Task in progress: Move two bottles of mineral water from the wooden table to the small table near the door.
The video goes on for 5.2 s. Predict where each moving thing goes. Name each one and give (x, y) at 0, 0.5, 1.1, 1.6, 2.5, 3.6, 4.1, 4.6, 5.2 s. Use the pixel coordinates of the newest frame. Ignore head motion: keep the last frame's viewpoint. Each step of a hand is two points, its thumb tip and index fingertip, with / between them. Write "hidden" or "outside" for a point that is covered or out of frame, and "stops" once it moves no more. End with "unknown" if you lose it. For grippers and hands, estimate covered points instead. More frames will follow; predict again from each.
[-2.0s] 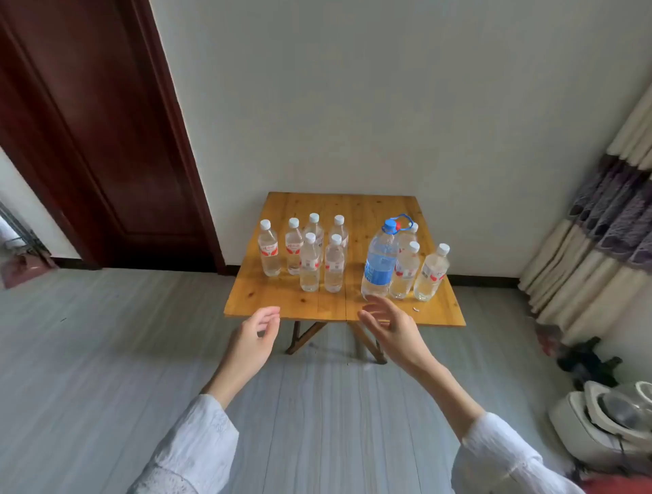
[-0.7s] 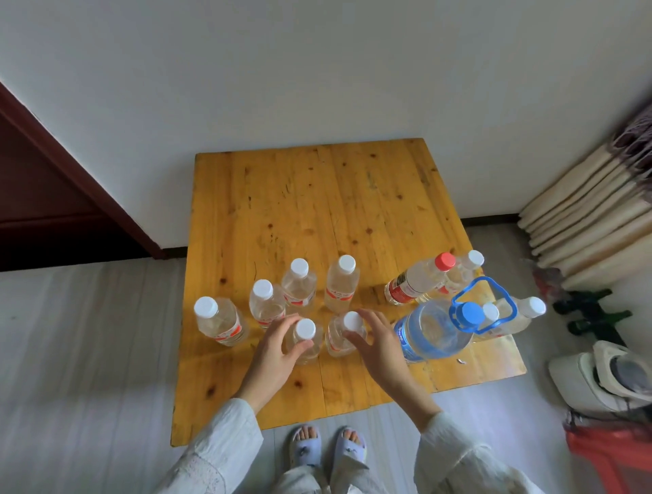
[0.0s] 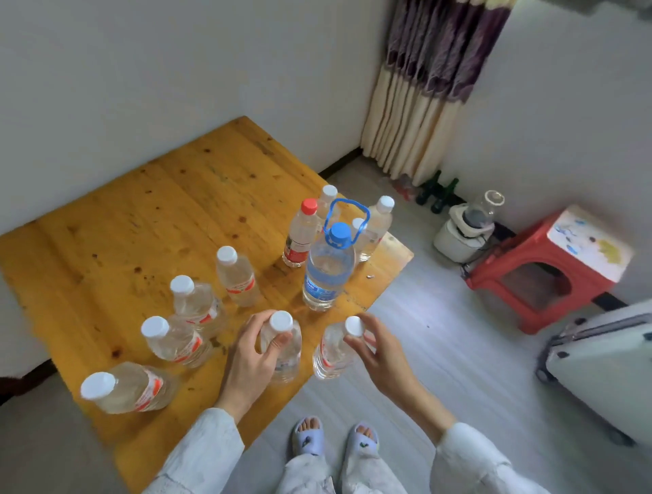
small white-capped water bottle: (282, 346) (540, 468) outside hidden hidden hidden hidden hidden hidden
small white-capped water bottle: (337, 347) outside outside hidden hidden hidden hidden hidden hidden
left hand: (290, 333)/(286, 316) (550, 443)/(557, 423) outside unknown
right hand: (344, 335)/(347, 318) outside outside unknown

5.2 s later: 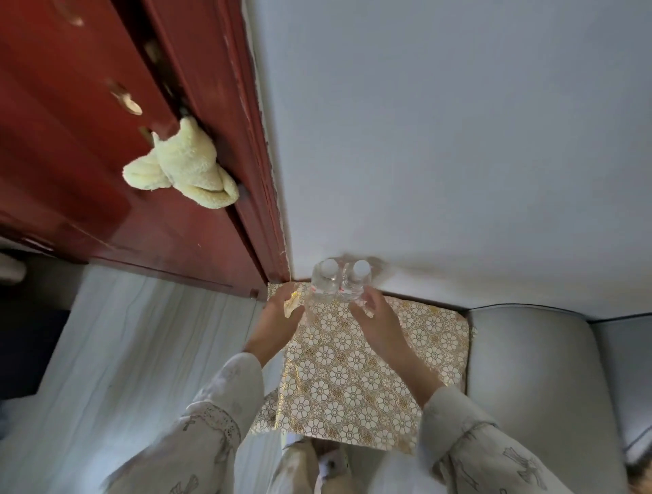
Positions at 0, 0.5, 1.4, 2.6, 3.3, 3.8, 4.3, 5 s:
left hand: (303, 304)/(294, 282) outside unknown
right hand: (348, 302)/(359, 282) outside unknown

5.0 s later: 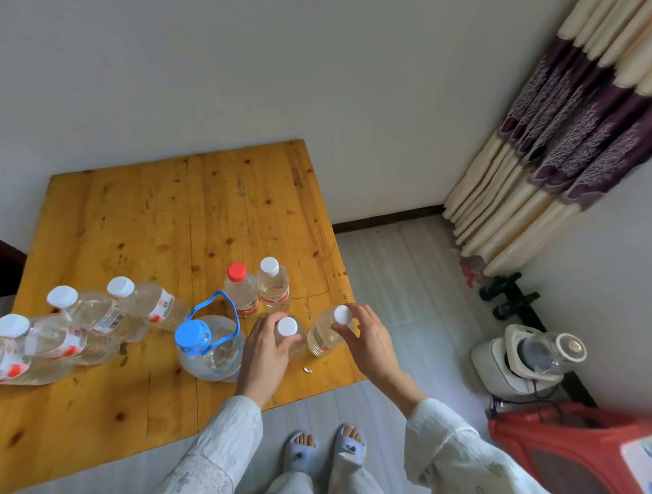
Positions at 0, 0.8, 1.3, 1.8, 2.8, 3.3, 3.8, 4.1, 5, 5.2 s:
small white-capped water bottle: (290, 337) outside outside hidden hidden hidden hidden hidden hidden hidden
small white-capped water bottle: (328, 331) outside hidden hidden hidden hidden hidden hidden hidden hidden
left hand: (296, 335)/(289, 315) outside unknown
right hand: (332, 321)/(341, 305) outside unknown

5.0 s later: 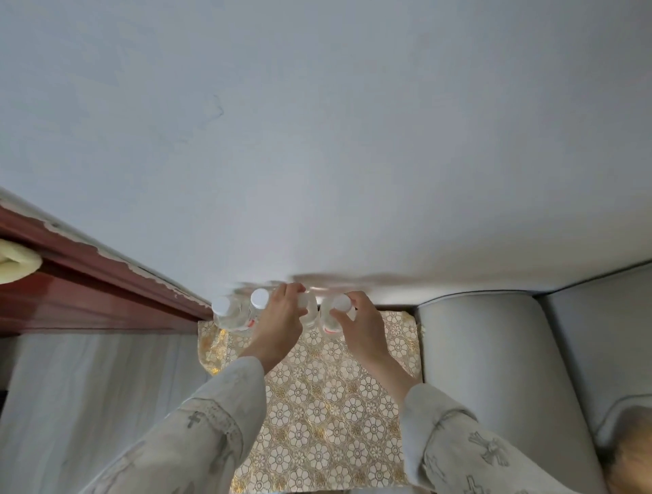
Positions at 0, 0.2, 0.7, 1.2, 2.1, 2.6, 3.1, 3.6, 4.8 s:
left hand: (298, 310)/(301, 287) (299, 306)/(302, 283) (290, 321)/(281, 295) outside unknown
right hand: (332, 308)/(340, 298) (327, 296)/(337, 287) (320, 320)/(339, 296) outside unknown

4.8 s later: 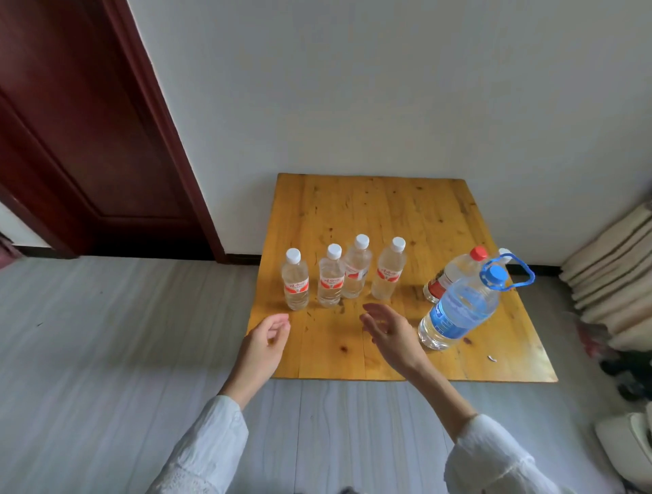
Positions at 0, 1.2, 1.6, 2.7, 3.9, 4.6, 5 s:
small white-capped water bottle: (295, 280) (294, 277) (343, 289) hidden hidden hidden hidden
small white-capped water bottle: (331, 276) (331, 277) (379, 317) hidden hidden hidden hidden
left hand: (288, 322)/(292, 314) (299, 256)/(298, 245) (357, 269)/(358, 259) unknown
right hand: (362, 314)/(362, 304) (329, 258)/(339, 250) (385, 296)/(401, 289) unknown

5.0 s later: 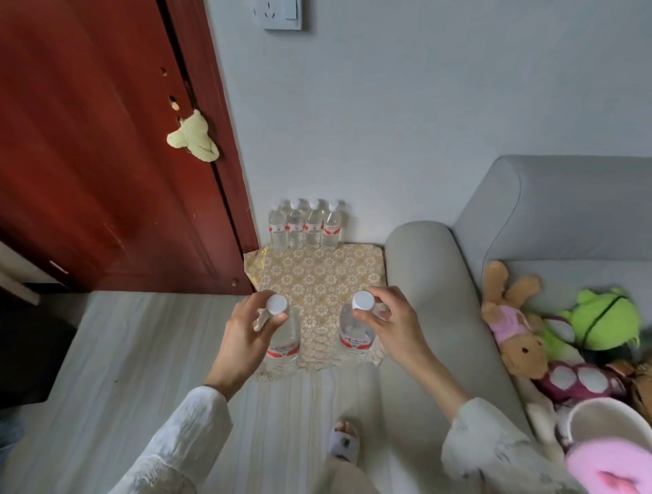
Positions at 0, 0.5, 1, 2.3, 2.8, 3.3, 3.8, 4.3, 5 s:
small white-capped water bottle: (282, 335) (337, 248) (350, 227) (351, 221) (351, 221) hidden hidden hidden hidden
small white-capped water bottle: (357, 328) (379, 249) (370, 225) (368, 223) (368, 223) hidden hidden hidden hidden
left hand: (289, 309)/(283, 296) (340, 233)/(336, 223) (352, 218)/(349, 212) (347, 220)/(338, 218) (236, 350)/(231, 349) outside unknown
right hand: (351, 311)/(357, 293) (377, 232)/(380, 222) (369, 214)/(371, 209) (364, 211)/(365, 211) (257, 286)/(252, 291) outside unknown

